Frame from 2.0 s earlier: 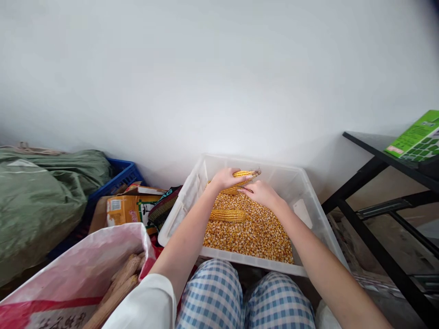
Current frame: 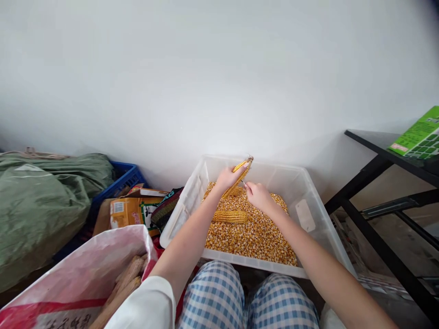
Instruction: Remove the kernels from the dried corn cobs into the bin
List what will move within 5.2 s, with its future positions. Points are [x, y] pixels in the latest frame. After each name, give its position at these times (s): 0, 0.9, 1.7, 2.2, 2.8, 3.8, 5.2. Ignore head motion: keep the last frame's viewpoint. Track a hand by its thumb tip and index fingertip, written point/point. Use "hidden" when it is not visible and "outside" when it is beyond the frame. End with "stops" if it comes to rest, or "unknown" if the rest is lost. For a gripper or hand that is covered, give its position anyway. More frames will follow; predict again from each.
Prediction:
left hand: [245, 168]/[242, 175] [243, 164]/[242, 173] [251, 181]/[242, 182] [238, 159]/[244, 172] [242, 162]/[245, 173] [246, 173]/[241, 181] unknown
right hand: [247, 186]/[246, 191] [248, 185]/[248, 191] [244, 192]/[243, 195] [250, 182]/[249, 187] [250, 181]/[250, 186] [249, 187]/[250, 192] [251, 180]/[249, 180]

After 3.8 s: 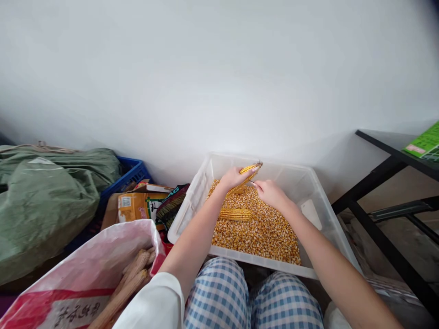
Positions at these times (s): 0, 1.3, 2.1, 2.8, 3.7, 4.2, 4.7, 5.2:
green-handled screwdriver: [252, 183] [255, 175] [254, 177] [254, 178] [251, 189] [252, 184] [245, 193] [255, 177]
right hand: [255, 185]/[256, 190] [258, 178]/[255, 178] [257, 180]/[253, 180] [257, 180]/[253, 182] [251, 190]/[250, 194] [254, 185]/[252, 190] [246, 195]/[246, 196] [257, 181]/[254, 182]

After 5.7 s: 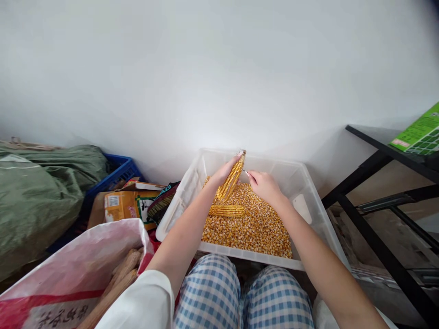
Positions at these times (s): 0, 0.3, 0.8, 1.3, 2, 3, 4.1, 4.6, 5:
green-handled screwdriver: [247, 173] [247, 173] [247, 175] [242, 186] [244, 187] [245, 179] [245, 180] [244, 189] [244, 178]
left hand: [239, 156]/[243, 172] [239, 156]/[242, 172] [242, 160]/[242, 173] [246, 178]/[237, 182] [249, 177]/[242, 182] [246, 165]/[241, 175] [247, 166]/[241, 177] [249, 176]/[238, 182] [243, 161]/[238, 174]
right hand: [249, 176]/[248, 178] [249, 176]/[247, 179] [248, 179]/[247, 181] [244, 187]/[245, 191] [244, 190]/[245, 193] [246, 180]/[247, 185] [246, 181]/[247, 188] [243, 189]/[245, 194] [247, 179]/[247, 184]

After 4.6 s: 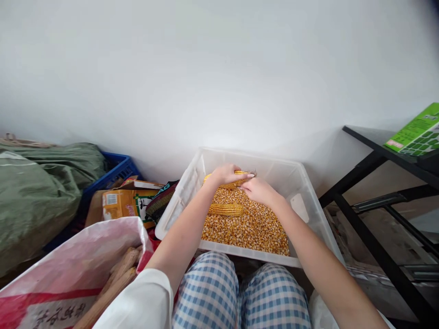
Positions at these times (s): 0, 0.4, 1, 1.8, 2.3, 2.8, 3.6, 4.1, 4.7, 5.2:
green-handled screwdriver: [242, 187] [243, 177] [247, 171] [247, 170] [246, 176] [244, 185] [244, 179] [247, 177] [263, 162] [261, 164]
left hand: [247, 175]/[236, 180] [242, 160]/[237, 173] [239, 156]/[240, 170] [240, 158]/[240, 171] [242, 164]/[241, 175] [244, 180]/[238, 185] [243, 167]/[239, 179] [245, 169]/[240, 179] [249, 161]/[253, 174] [250, 163]/[247, 175]
right hand: [241, 188]/[244, 193] [246, 178]/[246, 183] [250, 174]/[247, 177] [250, 174]/[248, 178] [248, 178]/[248, 184] [244, 187]/[243, 192] [247, 180]/[246, 186] [246, 179]/[246, 181] [264, 159]/[259, 165] [262, 160]/[259, 167]

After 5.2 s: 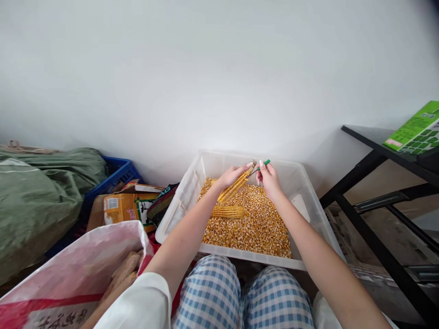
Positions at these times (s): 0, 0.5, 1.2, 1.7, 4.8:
left hand: [249, 165]/[247, 177] [246, 164]/[247, 176] [245, 160]/[247, 174] [241, 159]/[246, 175] unknown
right hand: [261, 162]/[258, 169] [262, 163]/[258, 168] [270, 160]/[265, 163] [261, 166]/[261, 166] [264, 160]/[261, 167]

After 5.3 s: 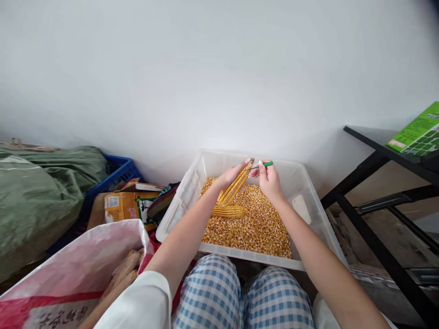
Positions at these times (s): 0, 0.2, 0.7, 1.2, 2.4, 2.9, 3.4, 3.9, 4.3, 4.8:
dried yellow corn cob: [236, 184] [235, 184] [236, 185] hidden hidden [237, 184] [235, 185] [235, 185] [238, 179] [241, 174]
green-handled screwdriver: [262, 165] [258, 167] [260, 167] [263, 166] [265, 165] [266, 164] [255, 169] [255, 172] [266, 165] [270, 164]
right hand: [261, 165]/[258, 167] [255, 169]/[253, 169] [258, 167]/[256, 170] [260, 166]/[259, 167] [263, 164]/[260, 166] [263, 164]/[260, 168] [254, 171]/[252, 171] [251, 171]/[252, 177] [266, 161]/[265, 166] [266, 159]/[269, 165]

